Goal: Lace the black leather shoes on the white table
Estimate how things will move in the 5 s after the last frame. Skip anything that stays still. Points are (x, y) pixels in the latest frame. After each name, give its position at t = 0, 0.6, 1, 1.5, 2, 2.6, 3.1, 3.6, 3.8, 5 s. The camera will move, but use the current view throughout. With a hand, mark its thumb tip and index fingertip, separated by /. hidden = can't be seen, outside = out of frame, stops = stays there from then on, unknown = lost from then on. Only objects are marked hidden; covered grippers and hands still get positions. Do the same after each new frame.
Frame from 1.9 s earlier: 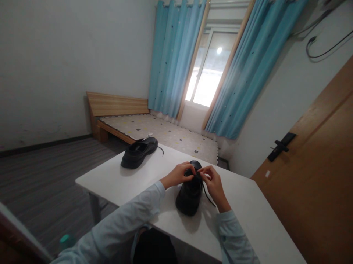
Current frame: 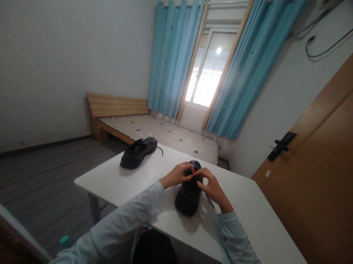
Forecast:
right hand: (199, 182)/(194, 177) (196, 175)/(198, 176) (208, 168)/(203, 172) (234, 164)/(220, 169) (200, 172)/(202, 174) (196, 172)/(198, 175) (201, 168)/(201, 172) (196, 170)/(198, 174) (198, 169)/(199, 173) (204, 169)/(207, 165)

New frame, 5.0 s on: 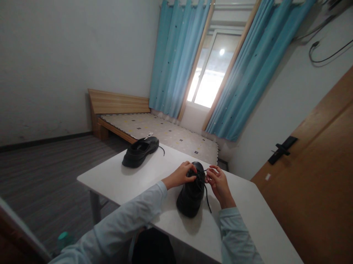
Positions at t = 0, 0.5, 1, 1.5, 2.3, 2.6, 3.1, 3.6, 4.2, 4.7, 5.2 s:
black shoelace: (202, 180) (203, 181) (205, 177) (203, 182) (202, 181) (198, 178) (197, 173) (193, 174) (191, 173) (197, 176) (198, 176)
left hand: (195, 178)/(196, 173) (195, 178)/(197, 173) (195, 178)/(196, 174) (197, 175)/(195, 173) (198, 171)/(197, 171) (201, 171)/(199, 172) (197, 165)/(193, 162) (190, 175)/(190, 172) (188, 149)/(188, 163) (196, 167)/(193, 169) (194, 173)/(195, 170)
right hand: (208, 171)/(211, 167) (203, 179)/(205, 179) (222, 177)/(224, 176) (203, 176)/(202, 168) (200, 177)/(199, 169) (200, 177)/(198, 169) (200, 177)/(198, 169) (200, 176)/(198, 169) (205, 172)/(203, 170) (203, 175)/(204, 175) (203, 173)/(203, 175)

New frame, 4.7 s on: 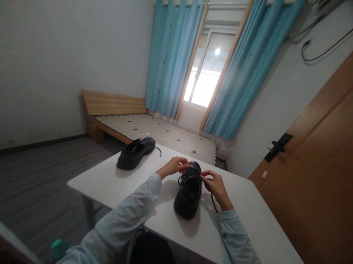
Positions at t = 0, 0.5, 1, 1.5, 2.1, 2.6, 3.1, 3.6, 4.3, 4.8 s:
black shoelace: (193, 176) (194, 176) (194, 176) (196, 176) (198, 176) (199, 177) (201, 176) (202, 176) (204, 182) (201, 181)
right hand: (199, 175)/(201, 175) (199, 173)/(199, 175) (200, 171)/(199, 174) (199, 175)/(202, 165) (204, 172)/(204, 167) (201, 175)/(202, 176) (210, 171)/(212, 173) (218, 168)/(222, 169) (207, 172)/(208, 169) (197, 183)/(199, 168)

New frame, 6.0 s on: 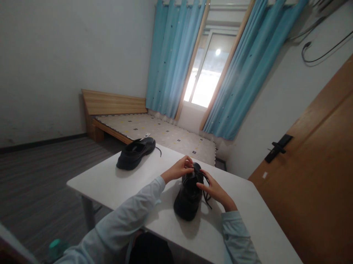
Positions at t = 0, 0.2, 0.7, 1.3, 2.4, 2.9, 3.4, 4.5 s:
black shoelace: (197, 178) (196, 176) (195, 175) (193, 173) (192, 172) (194, 176) stops
left hand: (195, 171)/(192, 165) (195, 166)/(189, 163) (190, 169)/(190, 165) (184, 165)/(185, 162) (181, 159)/(183, 160) (186, 162)/(188, 166) (190, 172)/(192, 167) (189, 172)/(193, 168)
right hand: (197, 183)/(199, 170) (197, 183)/(199, 169) (197, 183)/(199, 169) (198, 183)/(199, 169) (199, 185)/(199, 171) (205, 175)/(203, 176) (202, 175)/(202, 177) (202, 171)/(203, 174)

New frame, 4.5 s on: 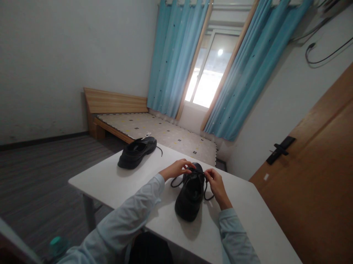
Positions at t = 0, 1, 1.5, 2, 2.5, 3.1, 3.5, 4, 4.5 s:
black shoelace: (197, 176) (202, 178) (204, 177) (207, 177) (208, 178) (209, 174) (205, 182) (202, 181) (200, 178)
right hand: (204, 171)/(205, 175) (207, 174)/(205, 173) (208, 175)/(211, 177) (220, 171)/(223, 173) (223, 170)/(226, 171) (226, 173)/(228, 169) (210, 174)/(212, 168) (200, 181)/(201, 169) (199, 181)/(201, 169)

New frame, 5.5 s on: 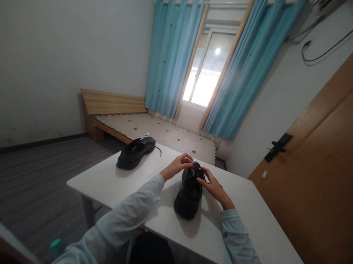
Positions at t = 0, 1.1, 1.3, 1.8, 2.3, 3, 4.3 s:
black shoelace: (194, 171) (190, 167) (189, 167) (188, 163) (189, 170) (194, 172) (204, 180)
left hand: (194, 166)/(192, 162) (184, 166)/(183, 166) (182, 160)/(181, 160) (178, 149)/(177, 149) (189, 160)/(189, 159) (196, 173)/(197, 172) (189, 166)/(188, 166)
right hand: (197, 178)/(200, 168) (197, 178)/(199, 168) (197, 178)/(199, 168) (198, 178)/(198, 167) (199, 176)/(199, 174) (193, 182)/(194, 169) (208, 170)/(208, 168)

